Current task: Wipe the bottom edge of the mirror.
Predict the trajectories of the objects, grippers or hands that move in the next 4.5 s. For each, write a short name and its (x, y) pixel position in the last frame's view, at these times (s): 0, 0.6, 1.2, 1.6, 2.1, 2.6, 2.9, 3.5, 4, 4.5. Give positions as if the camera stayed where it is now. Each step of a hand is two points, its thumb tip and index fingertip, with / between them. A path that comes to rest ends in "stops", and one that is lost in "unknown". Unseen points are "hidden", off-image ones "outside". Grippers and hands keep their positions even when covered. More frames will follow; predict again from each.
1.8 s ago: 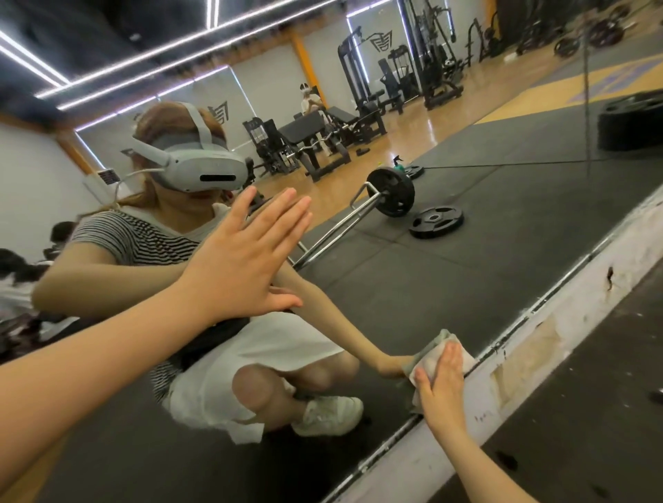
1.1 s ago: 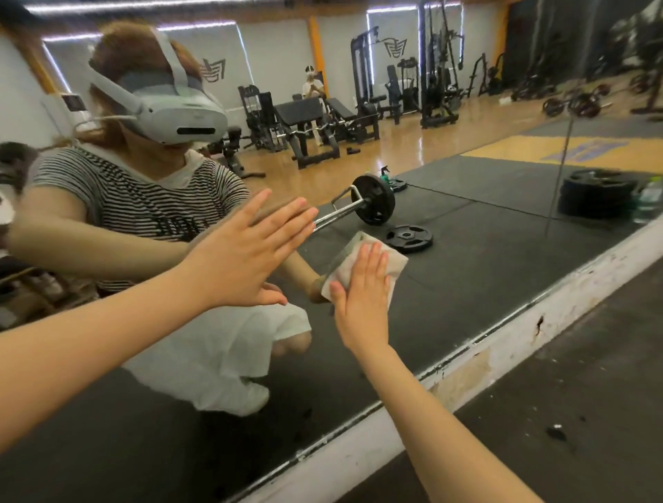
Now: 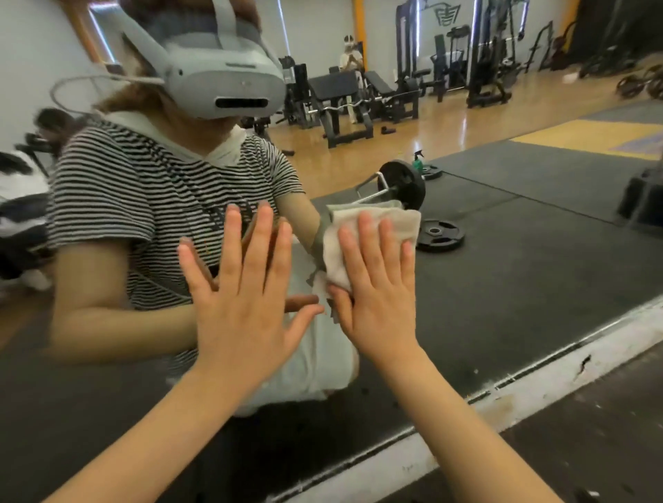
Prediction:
white cleaning rag: (371, 244) (438, 350) (465, 391) (477, 336) (455, 261) (451, 254) (474, 262) (485, 367) (493, 369) (533, 206)
left hand: (314, 288)/(271, 211) (369, 318)/(360, 246) (374, 320)/(367, 252) (373, 320)/(362, 251) (374, 323)/(362, 249) (384, 294)/(383, 224) (430, 238)/(445, 170) (473, 252)/(502, 194) (480, 254)/(524, 185) (493, 226)/(549, 175)
right hand: (334, 275)/(352, 223) (411, 362)/(429, 330) (444, 392)/(470, 376) (456, 324)/(487, 315) (418, 253)/(468, 217) (416, 252)/(451, 212) (435, 271)/(479, 234) (487, 353)/(504, 358) (495, 359)/(506, 367) (502, 203)/(546, 170)

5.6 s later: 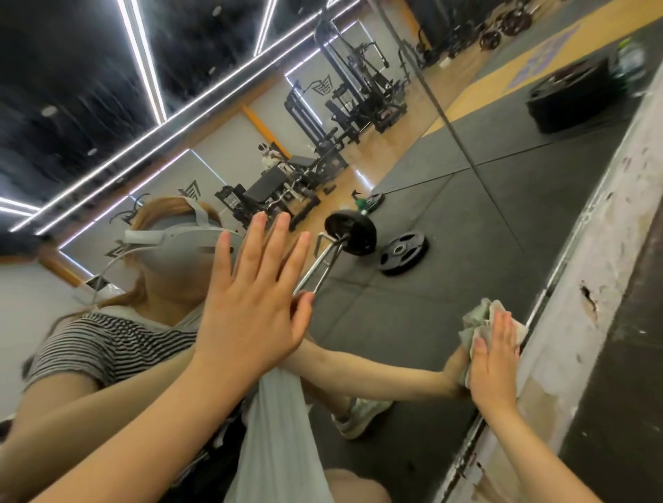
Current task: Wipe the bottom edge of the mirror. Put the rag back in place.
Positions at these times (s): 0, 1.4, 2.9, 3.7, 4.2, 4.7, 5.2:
white cleaning rag: (495, 334) (407, 170) (381, 142) (517, 301) (440, 276) (381, 256) hidden
left hand: (305, 288)/(296, 226) (304, 286)/(277, 221) (304, 287)/(278, 221) (304, 285)/(283, 217) (306, 284)/(281, 217) (300, 301)/(288, 229) unknown
right hand: (481, 332)/(500, 307) (383, 180)/(395, 141) (354, 143)/(367, 96) (508, 298)/(528, 280) (422, 281)/(440, 248) (375, 231)/(372, 204) unknown

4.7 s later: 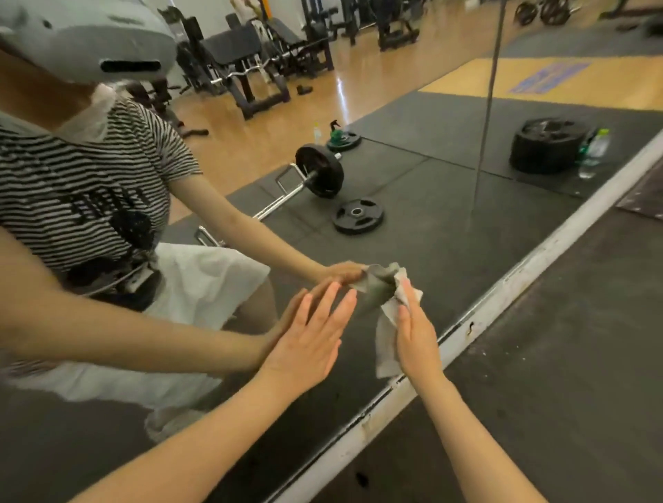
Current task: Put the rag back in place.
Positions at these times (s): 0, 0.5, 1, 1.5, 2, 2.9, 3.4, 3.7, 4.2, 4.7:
white cleaning rag: (394, 322) (353, 428) hidden hidden hidden hidden hidden hidden hidden hidden
left hand: (330, 335)/(343, 285) (257, 307)/(344, 310) unknown
right hand: (397, 303)/(400, 275) (316, 307)/(227, 199) unknown

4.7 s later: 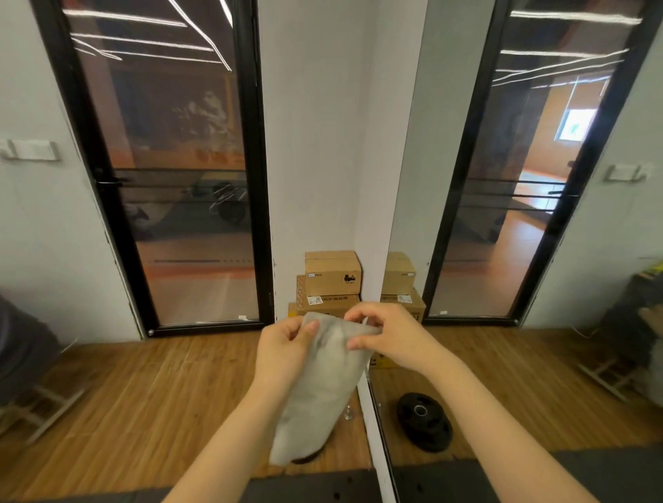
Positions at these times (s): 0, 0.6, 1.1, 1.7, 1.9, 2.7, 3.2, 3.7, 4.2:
white cleaning rag: (321, 382) (304, 375) (298, 376) (313, 353) (332, 361) (336, 359) (338, 341) (346, 347) (340, 348)
left hand: (316, 319)/(319, 342) (290, 306)/(288, 333) (274, 299)/(269, 331) (303, 305)/(312, 300) (308, 329)/(309, 318) (309, 338)/(310, 326) (307, 328)/(308, 305) (316, 326)/(317, 324) (310, 325)/(317, 335)
right hand: (339, 341)/(338, 329) (335, 331)/(316, 311) (343, 336)/(342, 338) (336, 351)/(327, 339) (357, 328)/(352, 325) (367, 331)/(363, 318) (367, 326)/(369, 320) (378, 311)/(368, 311) (368, 322)/(367, 330)

